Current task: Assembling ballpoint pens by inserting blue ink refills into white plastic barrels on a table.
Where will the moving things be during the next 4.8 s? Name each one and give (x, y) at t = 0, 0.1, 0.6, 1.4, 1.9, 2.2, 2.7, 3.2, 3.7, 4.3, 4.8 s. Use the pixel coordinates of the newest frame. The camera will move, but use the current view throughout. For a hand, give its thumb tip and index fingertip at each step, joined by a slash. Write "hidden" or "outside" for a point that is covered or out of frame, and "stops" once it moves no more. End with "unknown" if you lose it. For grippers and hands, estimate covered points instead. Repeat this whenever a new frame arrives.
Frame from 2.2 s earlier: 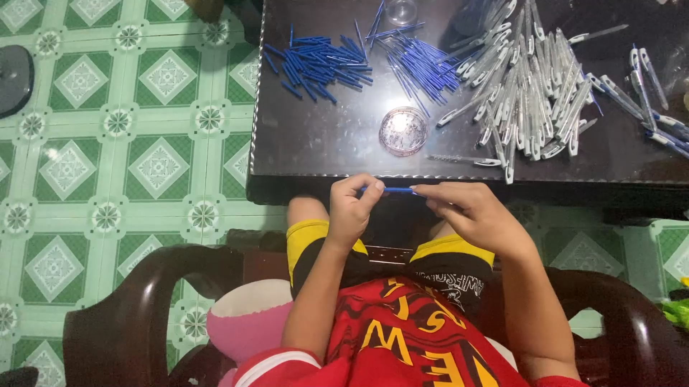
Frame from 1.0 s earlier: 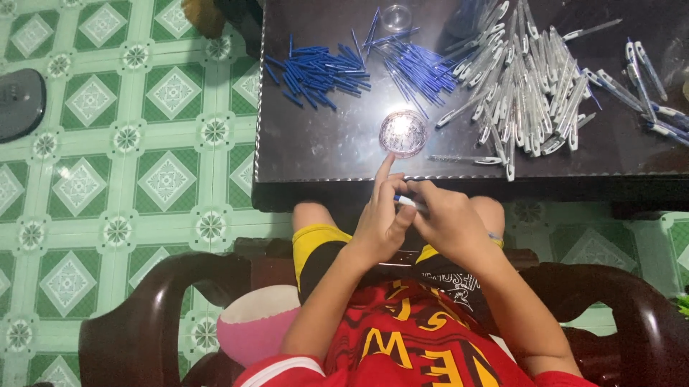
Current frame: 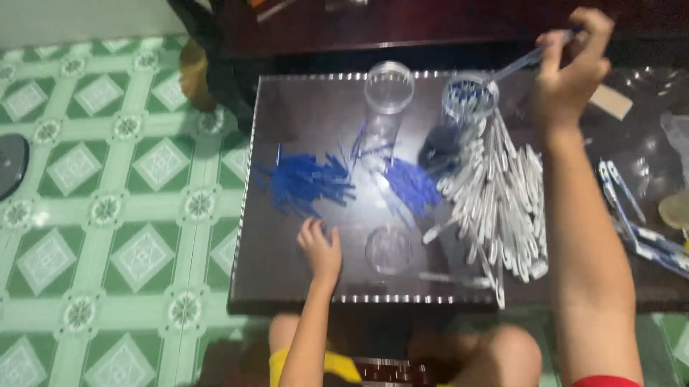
clear pen barrel with white clip: hidden hidden hidden (520, 142) (451, 210) (433, 215) (420, 219) (419, 222) (406, 239) (419, 307) (424, 293)
left hand: (334, 228)/(322, 220) (326, 224)/(311, 216) (307, 200)/(289, 196) (304, 199)/(284, 196) (376, 220)/(371, 210) (372, 211)/(372, 209) (379, 208)/(372, 201) (379, 209)/(375, 200) (375, 222)/(370, 215) (391, 270)/(393, 266) (411, 280)/(413, 274)
right hand: (559, 33)/(574, 17) (530, 42)/(539, 31) (481, 176)/(496, 174) (529, 130)/(533, 135) (463, 206)/(483, 195) (456, 217)/(459, 219) (443, 218)/(446, 219) (442, 222)/(447, 225) (430, 244)/(427, 242) (429, 319)/(397, 288) (418, 292)/(412, 270)

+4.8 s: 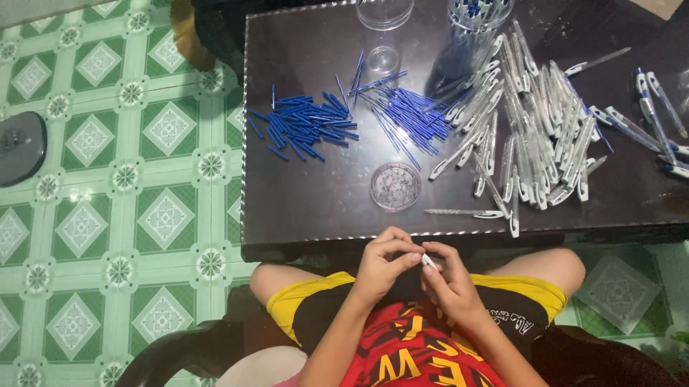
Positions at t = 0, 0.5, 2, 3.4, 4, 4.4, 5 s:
clear pen barrel with white clip: (433, 269) (427, 245) (439, 210) (415, 253) (413, 252) (408, 263) (416, 256)
thin blue ink refill: hidden hidden (371, 140) (362, 247) (363, 247) (367, 255) (406, 251)
left hand: (421, 255)/(424, 249) (417, 234)/(423, 221) (362, 157)/(363, 158) (336, 243)/(340, 246) (336, 244)/(340, 246) (349, 244)/(347, 252) (424, 259)/(420, 227)
right hand: (427, 268)/(423, 247) (434, 250)/(429, 234) (440, 210)/(432, 198) (415, 255)/(399, 245) (414, 255)/(398, 245) (406, 264)/(393, 258) (408, 255)/(393, 247)

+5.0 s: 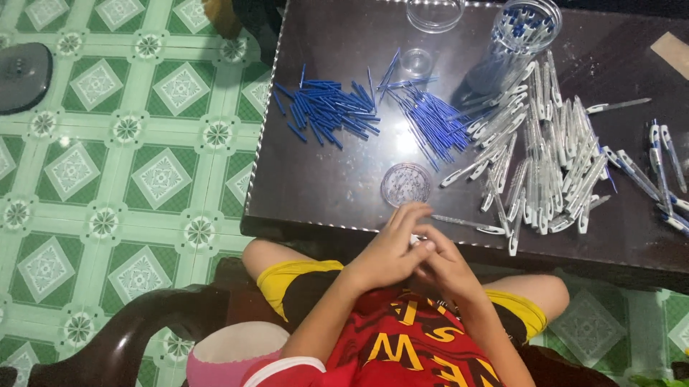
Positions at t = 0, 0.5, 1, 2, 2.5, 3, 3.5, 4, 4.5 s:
clear pen barrel with white clip: (421, 246) (439, 263) (438, 260) (420, 251) (421, 253) (416, 256) (426, 255) (445, 257) (450, 260)
thin blue ink refill: (415, 239) (423, 223) (422, 219) (408, 226) (405, 233) hidden hidden hidden hidden
blue plastic tube: hidden hidden (357, 186) (383, 211) (379, 218) (391, 227) (414, 229) (436, 219) (441, 221)
left hand: (433, 246)/(434, 217) (347, 137)/(333, 140) (357, 198)/(357, 191) (365, 211)/(369, 211) (361, 215)/(364, 213) (378, 216)/(377, 211) (411, 209)/(404, 207) (436, 216)/(436, 211) (443, 214)/(443, 205)
right hand: (413, 243)/(400, 234) (428, 231)/(418, 217) (429, 231)/(419, 210) (419, 243)/(406, 217) (419, 247)/(402, 223) (413, 250)/(393, 230) (426, 249)/(408, 223) (475, 227)/(422, 203) (478, 234)/(431, 206)

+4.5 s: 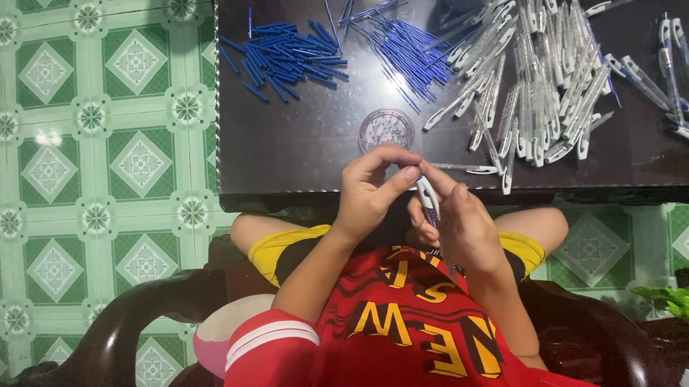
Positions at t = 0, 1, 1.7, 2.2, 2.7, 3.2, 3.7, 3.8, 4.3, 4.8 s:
clear pen barrel with white clip: (433, 218) (440, 267) (442, 286) (428, 293) (429, 289) (419, 288) (415, 281) (414, 276) (493, 32) outside
blue plastic tube: (420, 175) (421, 222) hidden hidden hidden hidden hidden hidden hidden hidden
left hand: (419, 168)/(419, 158) (414, 218)/(423, 211) (418, 241)/(428, 235) (404, 255)/(417, 246) (407, 254)/(423, 246) (406, 244)/(414, 238) (399, 233)/(406, 227) (397, 227)/(403, 213) (373, 125)/(358, 119) (372, 118)/(361, 116)
right hand: (461, 185)/(409, 158) (486, 228)/(413, 188) (491, 239)/(418, 192) (474, 246)/(404, 201) (478, 246)/(412, 199) (481, 275)/(412, 195) (488, 265)/(414, 191) (470, 255)/(403, 191) outside outside

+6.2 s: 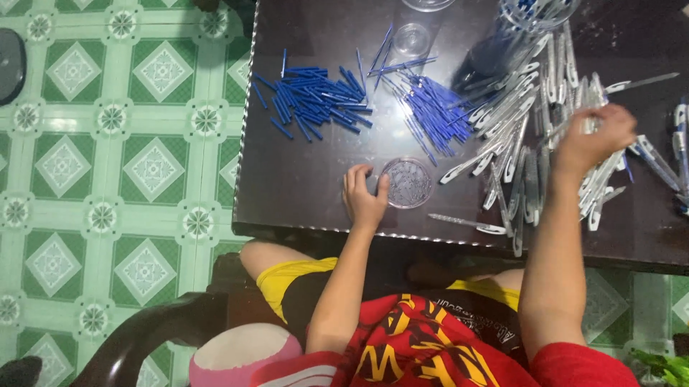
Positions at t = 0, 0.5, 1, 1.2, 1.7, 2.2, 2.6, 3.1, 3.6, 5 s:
clear pen barrel with white clip: (571, 126) (492, 211) (477, 219) (462, 224) (417, 229) (412, 232) (410, 231) (391, 241) (388, 240) (357, 228)
left hand: (384, 176)/(373, 169) (399, 185)/(400, 179) (396, 176)/(396, 173) (400, 173)/(400, 170) (400, 184)/(398, 173) (400, 191)/(394, 180) (399, 195)/(394, 184) (380, 198)/(386, 195) (366, 199)/(367, 196) (363, 216)/(370, 205)
right hand: (586, 109)/(587, 112) (517, 215)/(533, 212) (494, 231)/(480, 246) (474, 238)/(456, 242) (417, 257)/(407, 239) (418, 257)/(406, 238) (417, 254)/(406, 233) (399, 261)/(390, 241) (391, 269)/(385, 255) (429, 138)/(436, 132)

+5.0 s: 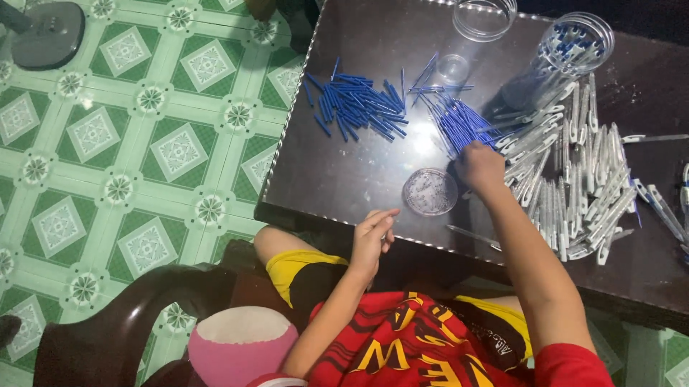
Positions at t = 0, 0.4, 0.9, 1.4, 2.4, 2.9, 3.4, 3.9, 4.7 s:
clear pen barrel with white clip: (382, 228) (372, 237) (356, 249) (337, 265) hidden hidden hidden (347, 270) (355, 278)
thin blue ink refill: hidden (468, 210) (441, 254) (439, 262) (332, 206) (355, 213) (411, 238) (427, 252) (437, 260)
blue plastic tube: hidden hidden hidden hidden hidden (401, 187) (475, 226) (497, 239) (527, 251)
left hand: (391, 218)/(398, 208) (387, 221)/(395, 211) (403, 251)/(416, 245) (408, 262)/(420, 254) (320, 225)/(329, 226) (329, 227)/(339, 225) (376, 244)/(387, 241) (392, 255)/(402, 251) (404, 264)/(415, 264)
right hand: (458, 161)/(465, 157) (474, 216)/(469, 207) (475, 260)/(458, 254) (487, 269)/(466, 264) (390, 136)/(391, 134) (417, 189)/(408, 183) (493, 224)/(470, 223) (518, 238)/(495, 235) (543, 256)/(524, 249)

